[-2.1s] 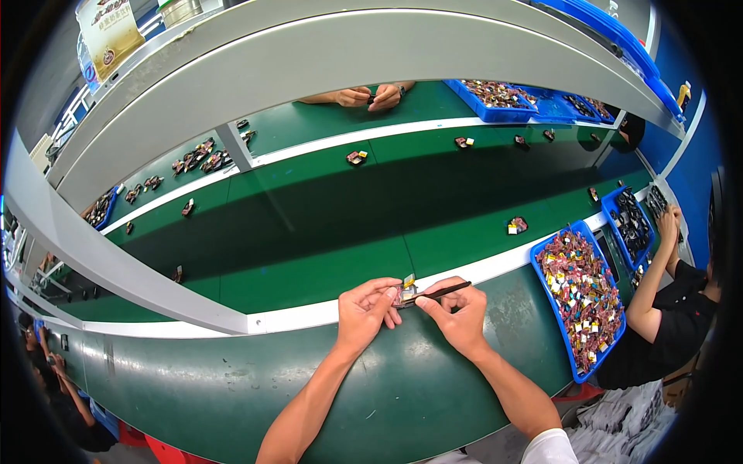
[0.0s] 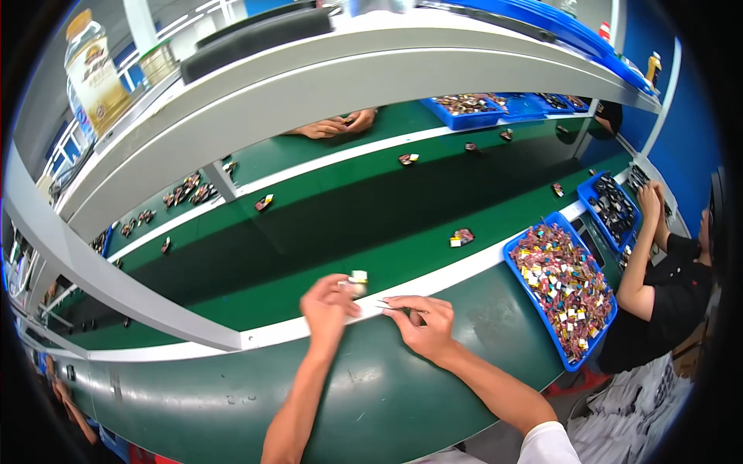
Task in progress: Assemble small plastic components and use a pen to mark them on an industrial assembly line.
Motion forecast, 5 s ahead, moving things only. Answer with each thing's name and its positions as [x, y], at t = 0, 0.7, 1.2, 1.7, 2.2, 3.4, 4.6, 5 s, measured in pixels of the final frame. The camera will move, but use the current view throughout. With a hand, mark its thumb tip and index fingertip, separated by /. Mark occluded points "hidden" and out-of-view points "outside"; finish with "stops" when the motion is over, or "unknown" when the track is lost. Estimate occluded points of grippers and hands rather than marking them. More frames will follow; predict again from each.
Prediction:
black tweezers: [401, 309] [397, 302] [398, 300] [400, 297] [416, 292] [416, 292] [415, 303] [416, 304]
small black plastic component with battery: [354, 283] [197, 299] stops
small black plastic component with battery: [462, 238] [462, 238] [464, 245] [395, 265] [362, 300] [357, 301] stops
left hand: [357, 287]/[355, 279] [436, 238]/[442, 231] [438, 243]/[438, 239] [368, 259]/[366, 262] [365, 296]/[364, 293] [372, 298]/[371, 298] [368, 298]/[376, 291] [366, 297]/[375, 291]

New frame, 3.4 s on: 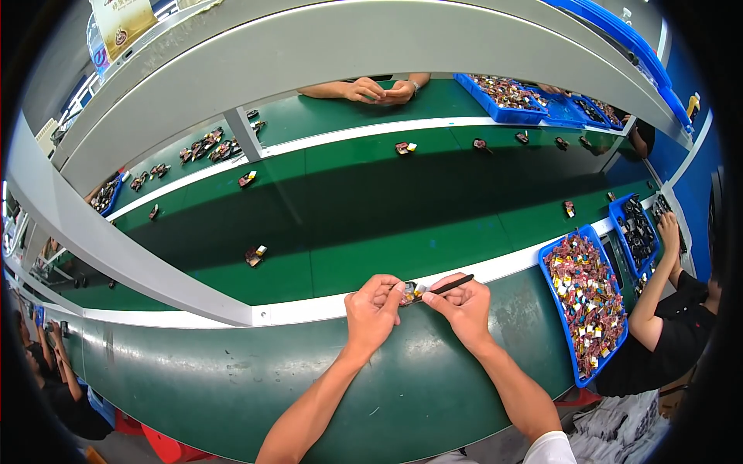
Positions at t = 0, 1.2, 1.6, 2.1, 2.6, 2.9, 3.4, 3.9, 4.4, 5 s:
black tweezers: [448, 285] [447, 297] [447, 298] [447, 297] [445, 302] [442, 306] [435, 318] [428, 320] [434, 296] [426, 299]
small black plastic component with battery: [410, 292] [410, 292] [409, 292] [409, 293] [410, 292] [410, 293] [412, 294] [407, 295] [298, 253] [298, 253]
left hand: [401, 285]/[400, 285] [398, 285]/[406, 278] [397, 284]/[405, 278] [397, 285]/[406, 280] [397, 284]/[406, 281] [397, 284]/[406, 281] [409, 291]/[411, 282] [404, 290]/[407, 283] [300, 227]/[290, 230] [504, 202]/[501, 198]
right hand: [428, 295]/[433, 289] [425, 301]/[434, 298] [425, 302]/[433, 298] [425, 302]/[434, 297] [423, 305]/[431, 298] [422, 307]/[428, 302] [422, 311]/[423, 312] [417, 311]/[417, 312] [420, 294]/[426, 289] [415, 298]/[421, 292]

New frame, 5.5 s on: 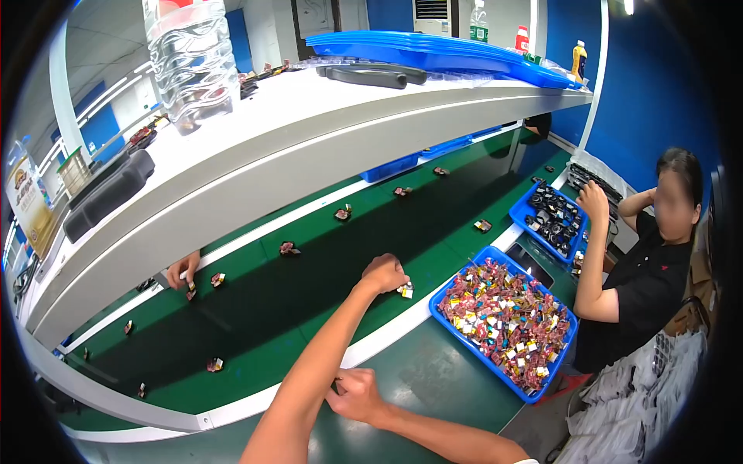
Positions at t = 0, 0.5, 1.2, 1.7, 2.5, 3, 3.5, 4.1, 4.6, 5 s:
black tweezers: [336, 384] [324, 379] [342, 372] [343, 375] [346, 369] [347, 370] [346, 375] [345, 377] stops
small black plastic component with battery: [403, 287] [325, 338] [287, 391] [289, 388] [299, 386] [306, 387] [308, 386] [311, 384] [318, 387] [317, 383]
left hand: [404, 279]/[397, 281] [324, 321]/[324, 320] [302, 376]/[302, 371] [300, 375]/[302, 372] [306, 377]/[306, 374] stops

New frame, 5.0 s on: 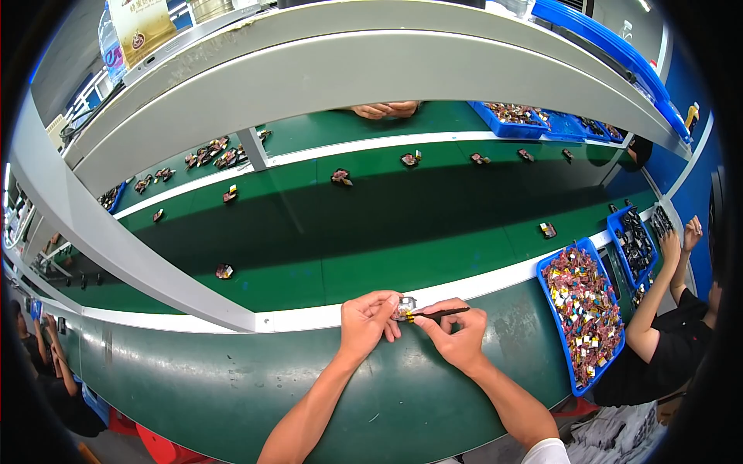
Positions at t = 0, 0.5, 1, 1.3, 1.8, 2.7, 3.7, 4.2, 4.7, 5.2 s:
black tweezers: [441, 313] [435, 323] [431, 330] [428, 330] [437, 308] [424, 328] [421, 307] [453, 296] [443, 304] [445, 301]
small black plastic component with battery: [405, 307] [406, 307] [406, 305] [405, 306] [338, 257] [283, 268] stops
small black plastic component with battery: [547, 231] [547, 231] [547, 231] [547, 231] [547, 231] [545, 236] [441, 260] [402, 299] [402, 301] [408, 303]
left hand: [395, 297]/[403, 298] [397, 298]/[404, 297] [406, 302]/[406, 295] [405, 303]/[406, 298] [334, 256]/[327, 252] [513, 238]/[516, 238] [415, 249]/[409, 251] [392, 292]/[395, 285] [399, 296]/[400, 289] [404, 298]/[406, 290]
right hand: [420, 317]/[428, 310] [417, 321]/[422, 318] [420, 323]/[418, 325] [418, 323]/[417, 325] [419, 307]/[426, 301] [413, 316]/[420, 310] [407, 310]/[415, 304] [432, 299]/[440, 294] [423, 309]/[431, 303] [425, 309]/[431, 301]

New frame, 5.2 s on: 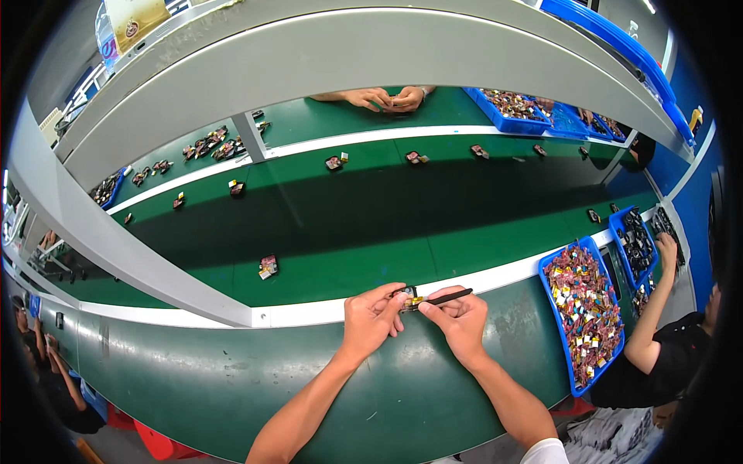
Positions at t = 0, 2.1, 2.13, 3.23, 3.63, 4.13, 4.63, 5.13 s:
black tweezers: [446, 298] [447, 307] [447, 308] [440, 314] [437, 318] [435, 324] [436, 323] [441, 308]
left hand: [403, 295]/[405, 286] [402, 294]/[406, 287] [402, 294]/[406, 287] [401, 295]/[407, 291] [404, 296]/[408, 292] [409, 303]/[409, 293] [409, 303]/[410, 296] [384, 280]/[384, 273]
right hand: [425, 305]/[432, 297] [424, 308]/[432, 305] [424, 308]/[432, 305] [421, 314]/[426, 310] [420, 316]/[425, 316] [422, 319]/[423, 320] [420, 318]/[423, 319] [426, 308]/[432, 305]

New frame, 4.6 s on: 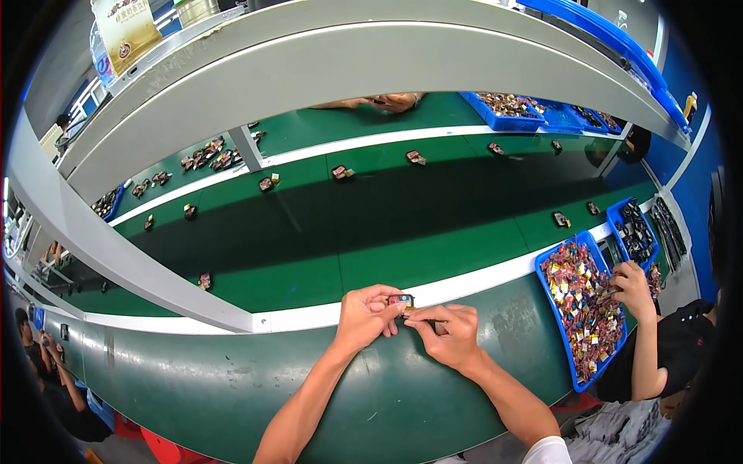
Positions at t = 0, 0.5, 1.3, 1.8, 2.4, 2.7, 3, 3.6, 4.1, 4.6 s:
black tweezers: [430, 322] [434, 308] [441, 300] [440, 298] [431, 307] [431, 305] [432, 306] [432, 305] stops
small black plastic component with battery: [402, 305] [385, 299] [295, 281] stops
left hand: [402, 304]/[403, 297] [377, 282]/[377, 275] [386, 295]/[378, 303] [386, 298]/[379, 304] [406, 314]/[406, 308] [404, 314]/[404, 311] [405, 314]/[404, 311] [404, 315]/[404, 311] [405, 315]/[405, 309] [402, 313]/[408, 300]
right hand: [413, 319]/[416, 319] [419, 308]/[424, 305] [426, 303]/[439, 314] [427, 301]/[434, 300] [421, 307]/[435, 317] [417, 310]/[432, 323] [418, 309]/[423, 307] [419, 309]/[423, 308] [419, 309]/[424, 306] [424, 305]/[430, 301]

